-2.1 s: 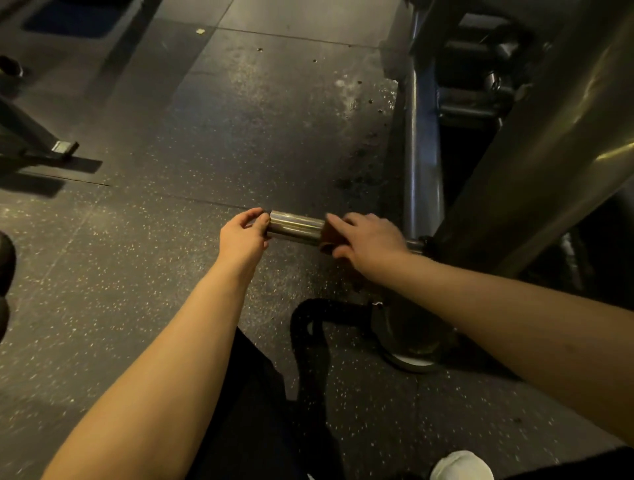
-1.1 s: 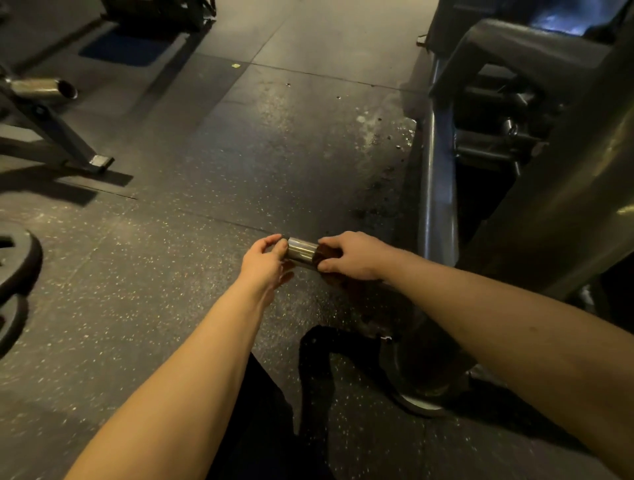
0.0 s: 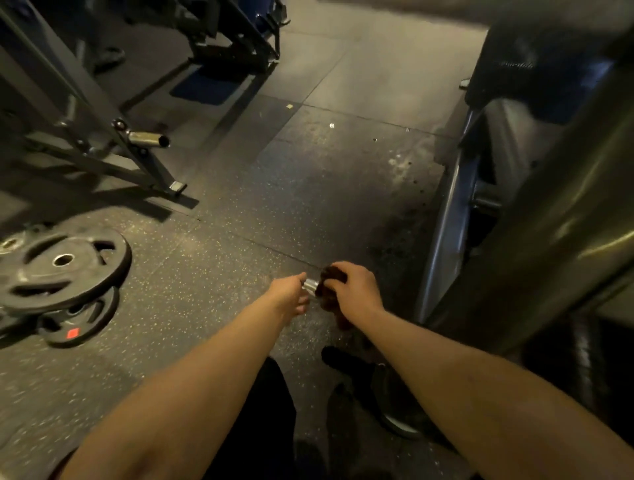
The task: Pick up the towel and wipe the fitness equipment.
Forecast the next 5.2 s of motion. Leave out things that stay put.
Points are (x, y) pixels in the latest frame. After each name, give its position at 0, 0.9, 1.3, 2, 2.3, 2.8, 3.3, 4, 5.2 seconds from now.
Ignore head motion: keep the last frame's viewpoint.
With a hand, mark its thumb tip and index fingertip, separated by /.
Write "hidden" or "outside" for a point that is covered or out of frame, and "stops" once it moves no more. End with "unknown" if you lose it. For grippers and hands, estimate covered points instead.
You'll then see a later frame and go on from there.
dark red towel: (331, 289) hidden outside outside outside outside outside outside outside
left hand: (304, 279)/(311, 287) outside outside outside outside outside outside outside outside

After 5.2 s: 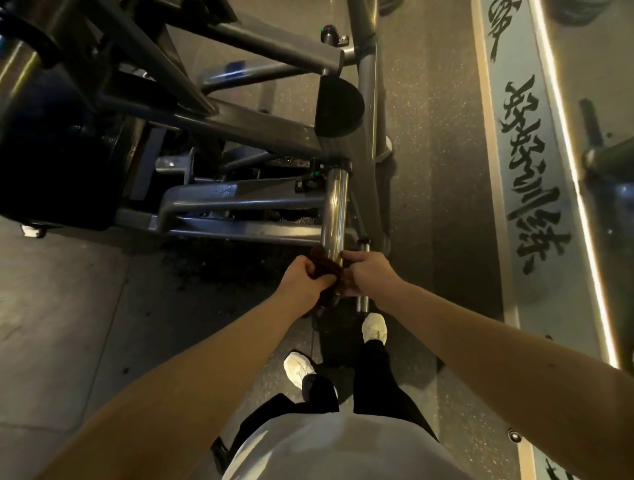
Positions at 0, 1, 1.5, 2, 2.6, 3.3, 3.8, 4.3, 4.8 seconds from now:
dark red towel: (326, 272) (336, 200) (336, 197) (297, 282) (209, 257) (158, 147) (57, 103) outside outside
left hand: (331, 276)/(318, 272) (351, 212)/(331, 201) (349, 214)/(329, 199) (307, 267)/(296, 263) (170, 218)/(187, 227) (143, 135)/(138, 133) (48, 94)/(33, 74) outside outside
right hand: (345, 274)/(336, 258) (347, 256)/(336, 243) (347, 258)/(339, 245) (327, 261)/(317, 252) (219, 245)/(222, 231) (166, 120)/(161, 115) (69, 88)/(71, 99) outside outside

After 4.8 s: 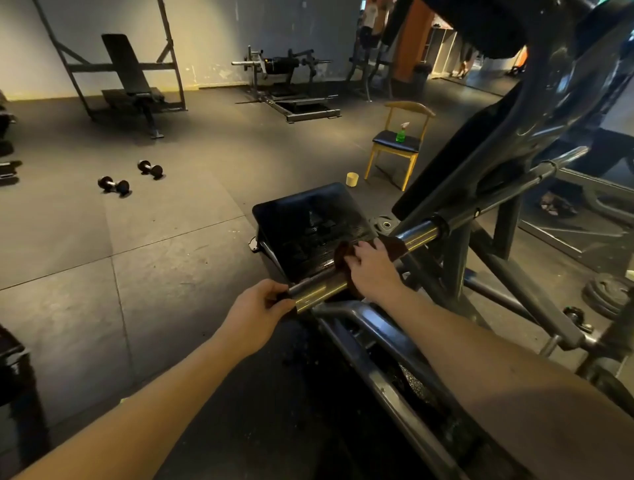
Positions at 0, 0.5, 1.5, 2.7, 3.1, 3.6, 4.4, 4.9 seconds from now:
dark red towel: (365, 254) (353, 262) (358, 262) (463, 224) (465, 209) (473, 206) (487, 197) (509, 185)
left hand: (289, 301)/(290, 288) (285, 307)/(287, 294) (296, 293)/(294, 286) (426, 228)/(421, 227) (456, 215)/(455, 213) (452, 214)/(456, 212) (475, 209)/(475, 202) (479, 207)/(481, 197)
right hand: (349, 255)/(345, 249) (338, 262)/(337, 253) (344, 264)/(358, 249) (465, 224)/(462, 213) (462, 203)/(460, 197) (463, 211)/(484, 187) (479, 197)/(483, 181) (500, 186)/(501, 180)

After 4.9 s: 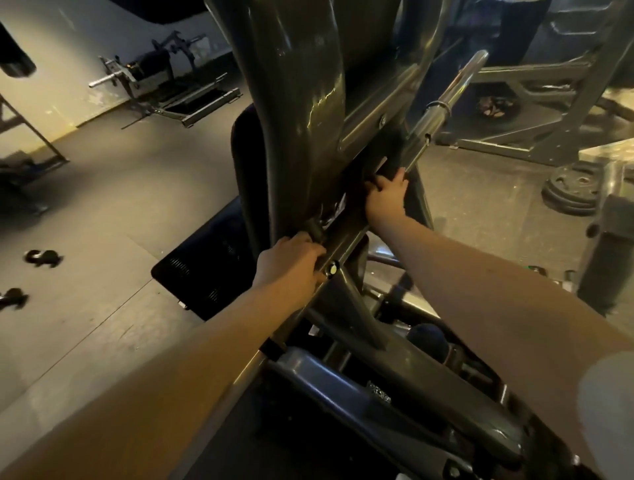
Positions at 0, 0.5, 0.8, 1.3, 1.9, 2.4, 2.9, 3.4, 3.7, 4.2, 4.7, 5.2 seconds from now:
dark red towel: (381, 178) (345, 292) (375, 312) (353, 302) (372, 309) (372, 202) (375, 101) (328, 199) (331, 186) (321, 56) (273, 34) (296, 213)
left hand: (325, 267)/(327, 242) (324, 267)/(327, 242) (323, 267)/(327, 242) (322, 267)/(326, 241) (324, 267)/(326, 243) (298, 195)/(287, 201) (284, 139)/(268, 121) (283, 140)/(267, 126) (285, 141)/(268, 126) (262, 107)/(254, 88) (213, 36)/(228, 43) (228, 44)/(227, 47)
right hand: (370, 186)/(371, 173) (348, 295)/(342, 274) (370, 316)/(362, 322) (347, 312)/(358, 280) (366, 315)/(359, 298) (385, 189)/(388, 164) (351, 96)/(356, 87) (312, 206)/(313, 197) (317, 187)/(324, 182) (304, 91)/(320, 32) (252, 78)/outside (278, 234)/(326, 187)

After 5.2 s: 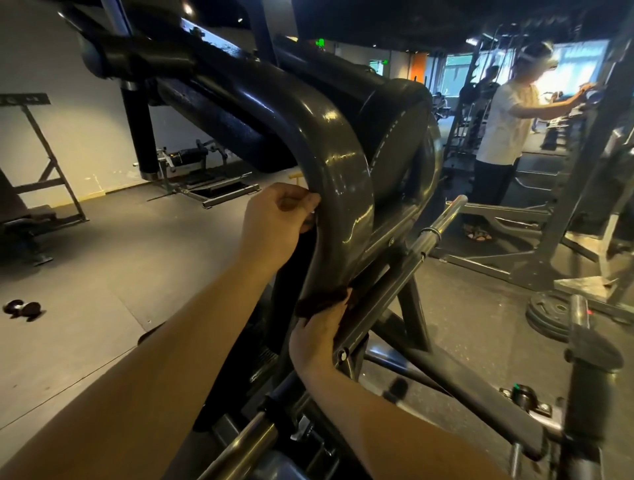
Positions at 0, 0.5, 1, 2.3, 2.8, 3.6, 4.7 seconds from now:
dark red towel: (322, 302) (329, 169) (305, 126) (268, 95) (192, 44) (184, 25) hidden
left hand: (313, 196)/(310, 196) (303, 160)/(270, 106) (280, 129)/(244, 87) (143, 53)/(121, 35) (141, 59)/(124, 47) (124, 55)/(127, 51) (125, 58)/(131, 52)
right hand: (304, 317)/(348, 285) (311, 192)/(348, 116) (298, 121)/(300, 76) (264, 139)/(238, 78) (186, 70)/(192, 53) (183, 36)/(179, 31) (152, 3)/(167, 18)

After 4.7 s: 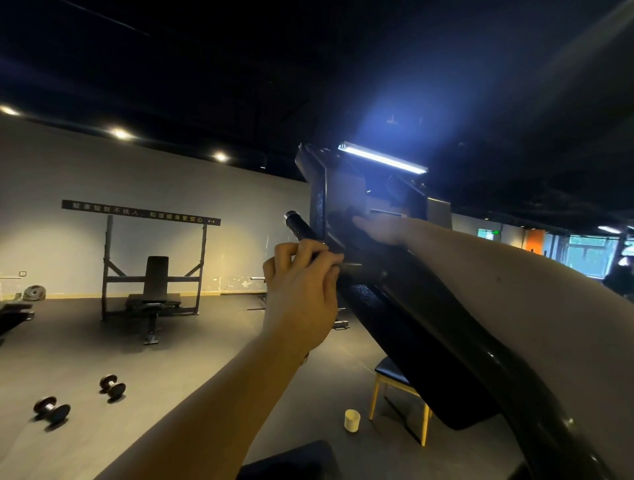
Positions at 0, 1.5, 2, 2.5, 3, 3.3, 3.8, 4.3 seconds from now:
dark red towel: hidden (414, 297) (556, 440) outside hidden hidden hidden hidden
left hand: (333, 270)/(334, 260) (357, 324)/(346, 268) (461, 427)/(455, 347) outside unknown
right hand: (355, 218)/(358, 223) (414, 328)/(390, 320) outside/(521, 464) outside unknown

